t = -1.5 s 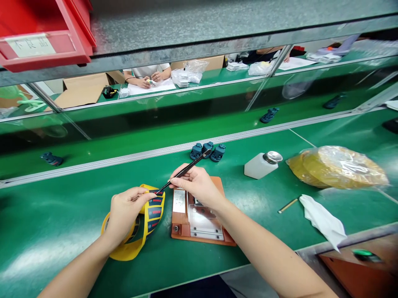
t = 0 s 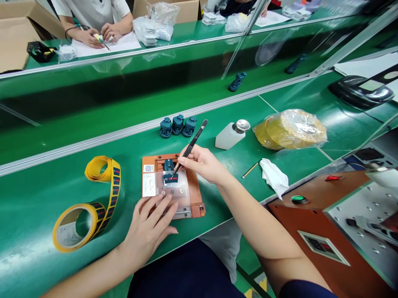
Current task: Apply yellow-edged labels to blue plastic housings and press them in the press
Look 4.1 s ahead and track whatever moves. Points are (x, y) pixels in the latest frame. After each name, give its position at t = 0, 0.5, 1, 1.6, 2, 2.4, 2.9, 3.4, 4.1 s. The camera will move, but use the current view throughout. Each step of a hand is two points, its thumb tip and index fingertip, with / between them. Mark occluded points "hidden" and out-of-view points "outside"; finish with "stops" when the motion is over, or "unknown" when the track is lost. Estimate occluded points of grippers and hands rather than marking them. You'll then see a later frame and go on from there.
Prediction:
black tweezers: (190, 148) (192, 147) (192, 146) (225, 162) (217, 165) (224, 171) stops
clear hinged jig cover: (174, 192) (174, 192) (174, 192) (173, 188) (179, 239) (180, 238) (180, 237) (178, 241) (178, 241)
blue plastic housing: (169, 171) (169, 171) (169, 171) (169, 171) (169, 171) (169, 171) (169, 171) (170, 172) (197, 167)
left hand: (173, 223)/(178, 205) (179, 220)/(177, 196) (179, 216)/(177, 187) (173, 193)/(161, 164) (168, 259)/(185, 257) (170, 240)/(186, 231) (171, 238)/(187, 231) (165, 218)/(181, 212) (204, 159)/(198, 145)
right hand: (178, 159)/(181, 158) (178, 159)/(181, 159) (178, 160)/(180, 159) (220, 171)/(218, 166) (208, 181)/(203, 170) (182, 187)/(171, 182) (178, 187)/(167, 183) (164, 189)/(177, 176) (203, 180)/(197, 168)

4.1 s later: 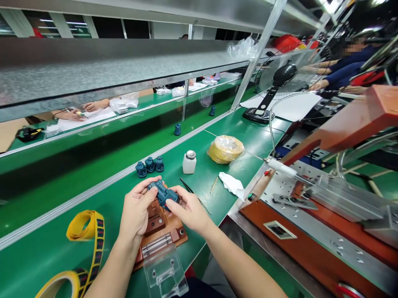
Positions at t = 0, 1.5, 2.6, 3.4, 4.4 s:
blue plastic housing: (163, 194) (156, 203) (167, 193) (168, 191) (164, 197)
small dark Bosch label: hidden hidden (170, 198) (172, 197) (162, 206)
left hand: (159, 186)/(158, 178) (157, 184)/(157, 193) (160, 181)/(162, 175) (176, 200)/(161, 173) (154, 181)/(161, 174)
right hand: (165, 201)/(164, 195) (160, 203)/(156, 205) (166, 209)/(170, 186) (178, 204)/(174, 182) (172, 209)/(168, 191)

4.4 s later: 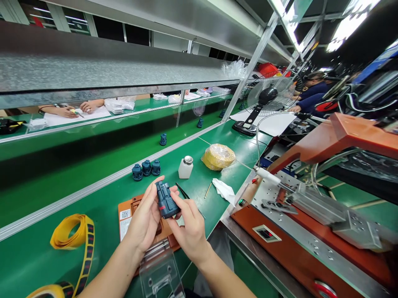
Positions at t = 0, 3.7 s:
blue plastic housing: (166, 199) (350, 248)
small dark Bosch label: (163, 209) (335, 248)
left hand: (156, 183)/(162, 176) (384, 274)/(353, 239)
right hand: (172, 212)/(171, 193) outside

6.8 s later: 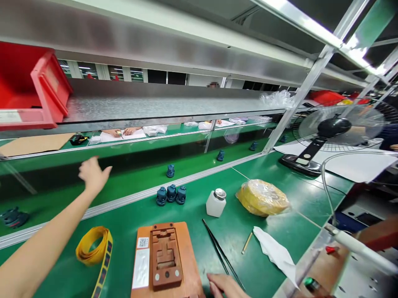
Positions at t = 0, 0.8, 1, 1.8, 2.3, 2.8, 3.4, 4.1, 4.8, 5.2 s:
black tweezers: (221, 251) (221, 251) (221, 251) (221, 251) (217, 249) (215, 248) (188, 221) (90, 223) (123, 218) (175, 212)
yellow label roll: (96, 258) (96, 258) (96, 258) (96, 258) (96, 258) outside outside outside outside outside
clear hinged jig cover: hidden hidden outside (171, 282) (167, 267) (167, 278) stops
blue plastic housing: (170, 171) (168, 174) (166, 206) (162, 248) stops
small dark Bosch label: hidden hidden hidden hidden hidden hidden (101, 245) (92, 262) (105, 246) (154, 244)
left hand: (141, 166)/(138, 167) (172, 170)/(169, 166) (171, 199)/(172, 187) unknown

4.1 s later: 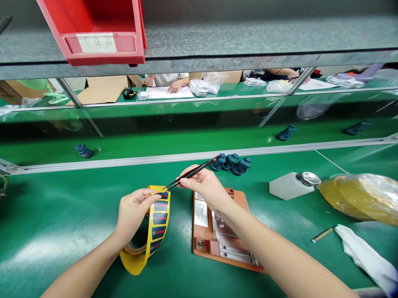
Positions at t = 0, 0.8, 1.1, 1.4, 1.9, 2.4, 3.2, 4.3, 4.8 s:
black tweezers: (192, 173) (235, 179) (296, 189) (297, 196) (283, 194) (277, 194) (287, 190) (292, 229) (292, 229)
yellow label roll: (146, 232) (152, 233) (150, 222) (161, 220) stops
clear hinged jig cover: (231, 234) (231, 234) (231, 234) (231, 234) (231, 234) (231, 234) (231, 234) (248, 295) (247, 294)
small dark Bosch label: (162, 196) (180, 191) (223, 203) (230, 213) stops
left hand: (160, 195)/(156, 194) (169, 187)/(166, 190) (181, 189)/(170, 177) (214, 226)/(214, 211) (242, 265)/(245, 241) (244, 264)/(245, 240) (238, 259)/(242, 224) outside/(255, 290) outside/(253, 289)
right hand: (180, 181)/(182, 176) (201, 184)/(202, 183) (252, 192)/(250, 190) (261, 200)/(259, 199) (256, 200)/(255, 200) (254, 200)/(253, 199) (271, 193)/(271, 192) (242, 224)/(226, 214) (238, 209)/(225, 202)

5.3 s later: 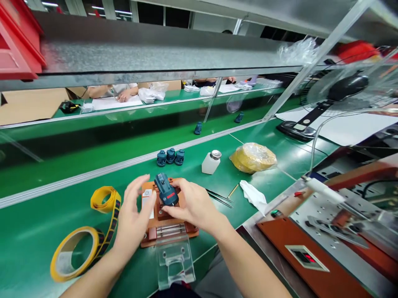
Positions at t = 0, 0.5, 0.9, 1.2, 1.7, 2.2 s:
blue plastic housing: (166, 190) (200, 195) (202, 199) (201, 200) (188, 207) (194, 207)
small dark Bosch label: (170, 196) (199, 200) (202, 203) (205, 206) hidden hidden
left hand: (155, 198)/(152, 181) (192, 178)/(190, 173) (196, 183)/(196, 177) (197, 183)/(196, 177) (192, 183)/(186, 194) (193, 184)/(189, 192)
right hand: (163, 209)/(169, 189) (198, 210)/(201, 188) (201, 198)/(200, 201) (207, 190)/(197, 197) (198, 203)/(185, 211) (193, 218)/(190, 196)

